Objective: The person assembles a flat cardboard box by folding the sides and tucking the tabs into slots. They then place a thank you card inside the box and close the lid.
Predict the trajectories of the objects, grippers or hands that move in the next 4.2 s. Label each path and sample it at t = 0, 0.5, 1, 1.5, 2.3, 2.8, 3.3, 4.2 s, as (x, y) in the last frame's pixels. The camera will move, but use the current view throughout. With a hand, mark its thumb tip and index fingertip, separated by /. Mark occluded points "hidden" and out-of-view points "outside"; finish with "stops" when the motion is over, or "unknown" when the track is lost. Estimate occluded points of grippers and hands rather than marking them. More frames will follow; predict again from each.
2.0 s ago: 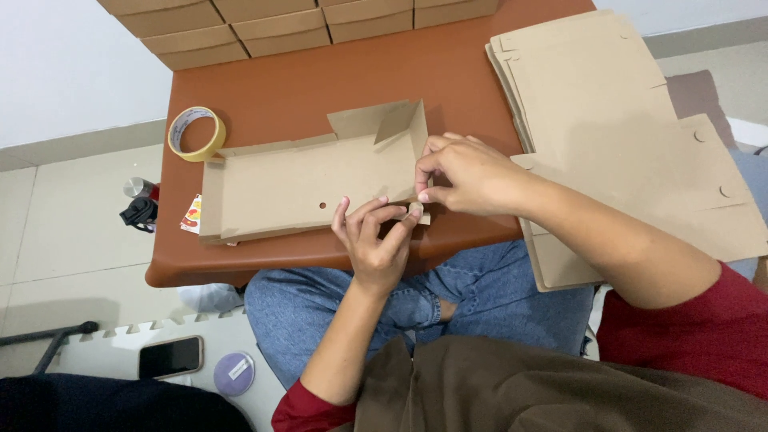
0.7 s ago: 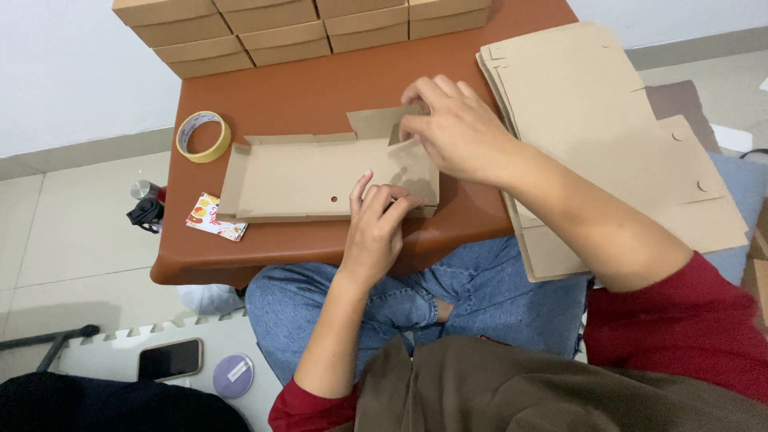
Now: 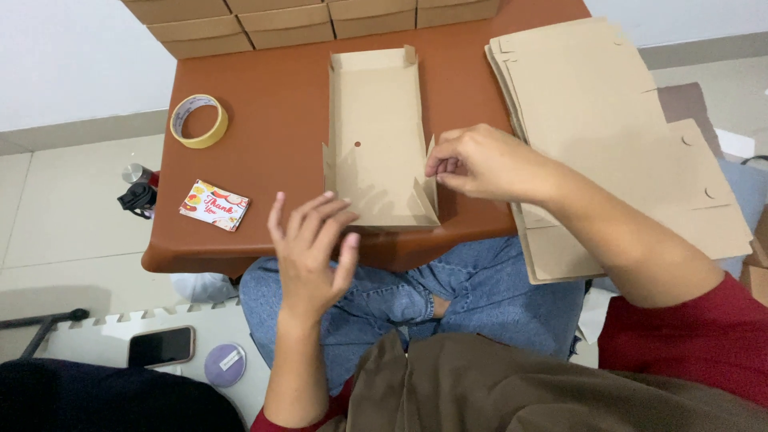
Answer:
brown cardboard box with hinged lid: (379, 140) (368, 147) (364, 149) (362, 145) (367, 145) (364, 144) (353, 142) (360, 122)
left hand: (356, 233)/(359, 220) (378, 240)/(371, 241) (369, 231)/(370, 235) (369, 228)/(370, 232) (371, 239)/(367, 238) (374, 241)/(365, 239) (328, 221)/(330, 221) (369, 183)/(373, 186)
right hand: (441, 180)/(436, 179) (388, 230)/(401, 230) (387, 234)/(410, 240) (390, 234)/(408, 237) (382, 234)/(362, 208) (364, 226)/(357, 228) (414, 181)/(402, 153) (381, 170)/(387, 168)

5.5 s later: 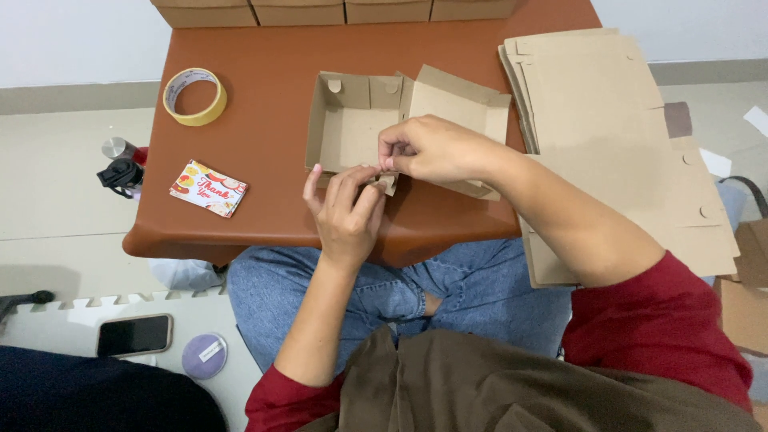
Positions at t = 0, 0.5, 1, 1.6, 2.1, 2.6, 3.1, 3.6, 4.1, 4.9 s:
brown cardboard box with hinged lid: (402, 120) (388, 114) (387, 117) (375, 122) (392, 128) (387, 133) (396, 138) (399, 139) (399, 140) (404, 135)
left hand: (382, 180)/(380, 190) (383, 183)/(377, 167) (379, 168)/(370, 159) (362, 228)/(371, 191) (364, 182)/(374, 172) (352, 172)/(341, 173) (399, 183)/(395, 187) (405, 188)/(402, 189) (404, 189)/(404, 188) (397, 190)/(396, 187)
right hand: (388, 163)/(392, 167) (392, 155)/(378, 157) (398, 168)/(384, 158) (436, 120)/(409, 113) (420, 199)/(412, 194) (451, 189)/(444, 193) (431, 205)/(432, 201) (423, 208)/(424, 218) (421, 206)/(423, 218) (424, 188)/(425, 200)

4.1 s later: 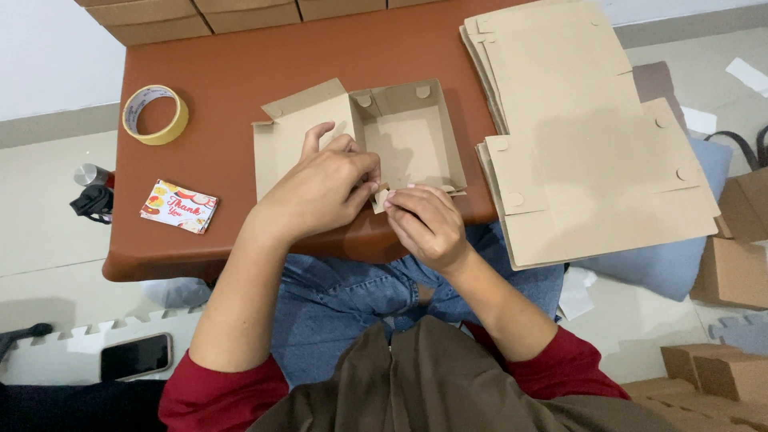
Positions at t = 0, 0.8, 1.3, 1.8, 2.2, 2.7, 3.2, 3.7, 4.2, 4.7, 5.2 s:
left hand: (370, 188)/(371, 187) (363, 190)/(361, 187) (370, 195)/(362, 190) (368, 200)/(365, 192) (370, 191)/(366, 192) (300, 231)/(279, 187) (289, 232)/(292, 224) (301, 230)/(307, 230) (320, 220)/(317, 225) (322, 213)/(312, 220) (303, 229)/(311, 219)
right hand: (386, 204)/(391, 216) (388, 185)/(391, 197) (387, 189)/(380, 182) (394, 193)/(382, 186) (390, 196)/(378, 187) (385, 193)/(382, 193) (368, 221)/(355, 192) (331, 226)/(329, 236) (326, 231)/(331, 243) (325, 226)/(331, 236) (328, 219)/(331, 232)

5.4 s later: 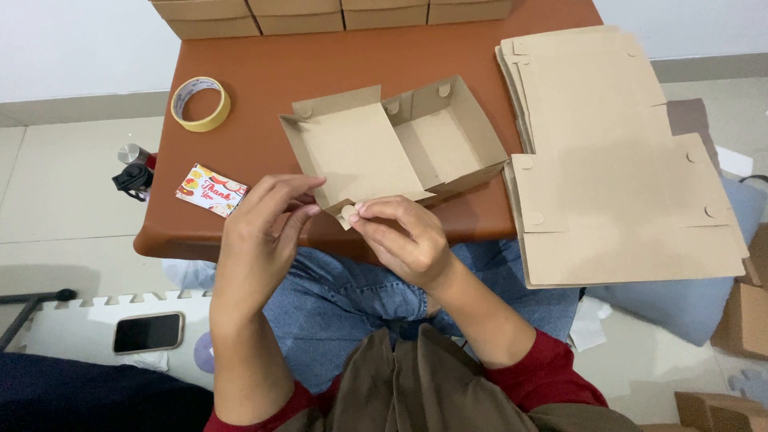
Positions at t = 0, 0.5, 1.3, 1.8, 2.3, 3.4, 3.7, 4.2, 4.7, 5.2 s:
brown cardboard box with hinged lid: (392, 146) (394, 146) (393, 145) (392, 144) (394, 142) (391, 155) (402, 170) (425, 147) (424, 145) (418, 146)
left hand: (317, 205)/(324, 189) (339, 204)/(340, 208) (336, 205)/(334, 208) (337, 207)/(339, 207) (342, 211)/(337, 214) (391, 253)/(378, 255) (332, 258)/(326, 231) (447, 242)/(441, 224) (425, 213)/(432, 221) (447, 225)/(449, 227)
right hand: (353, 216)/(356, 226) (353, 213)/(354, 224) (355, 214)/(357, 225) (354, 214)/(354, 222) (359, 209)/(356, 218) (399, 236)/(391, 245) (431, 242)/(414, 265) (432, 260)/(446, 222) (450, 246)/(466, 228) (465, 218)/(467, 203)

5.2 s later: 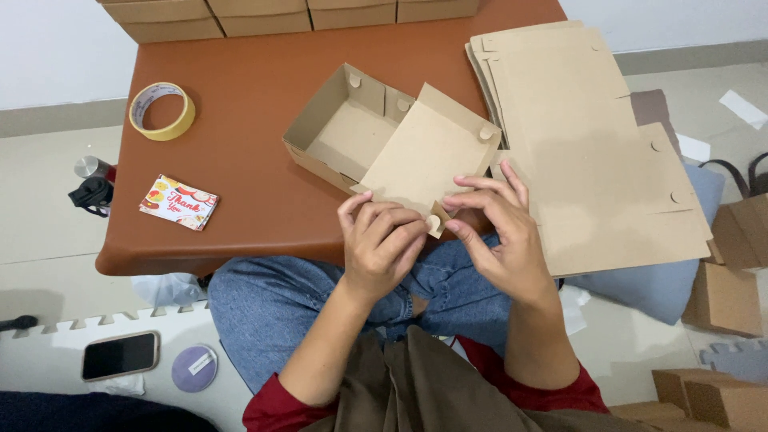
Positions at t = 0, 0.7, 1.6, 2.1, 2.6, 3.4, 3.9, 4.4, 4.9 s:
brown cardboard box with hinged lid: (391, 148) (391, 145) (387, 142) (384, 141) (393, 122) (355, 119) stops
colorful thank you card: (179, 202) (179, 202) (179, 202) (179, 202) (179, 202) (179, 202) (171, 206) (170, 204) (133, 174)
left hand: (426, 226)/(428, 227) (430, 222)/(426, 234) (428, 214)/(427, 215) (435, 211)/(433, 210) (354, 213)/(340, 209) (339, 201)/(329, 187) (146, 231)/(150, 206) (159, 223)/(157, 210) (117, 184)/(117, 178)
right hand: (443, 218)/(444, 203) (440, 219)/(439, 219) (435, 220)/(437, 216) (442, 204)/(447, 208) (493, 108)/(488, 88) (401, 210)/(392, 180) (187, 244)/(174, 223) (186, 217)/(195, 216) (177, 170)/(171, 175)

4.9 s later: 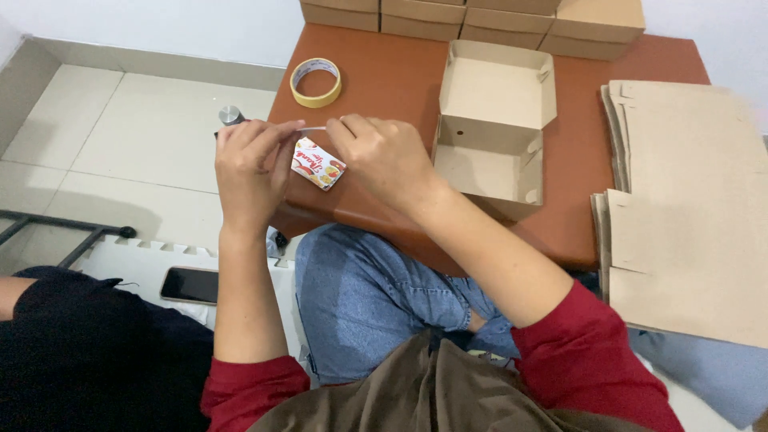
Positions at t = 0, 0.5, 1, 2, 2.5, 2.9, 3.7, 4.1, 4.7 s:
brown cardboard box with hinged lid: (494, 127) (494, 127) (494, 127) (488, 123) (497, 109) (497, 148) (496, 153) (493, 154) (489, 154)
colorful thank you card: (312, 128) (479, 139) (475, 172) (487, 151) (487, 151) (487, 151) hidden hidden hidden
left hand: (298, 134)/(302, 129) (444, 143)/(447, 143) (443, 167)/(445, 176) (443, 85)/(443, 99) (439, 95)/(431, 104) (435, 129)/(450, 102) (439, 192)/(449, 151) (442, 186)/(452, 164) (459, 205)/(448, 172)
right hand: (349, 135)/(344, 137) (509, 145)/(510, 147) (488, 169)/(497, 177) (557, 100)/(548, 115) (566, 113)/(565, 102) (552, 136)/(555, 110) (555, 196)/(553, 144) (550, 192)/(545, 169) (544, 192)/(547, 184)

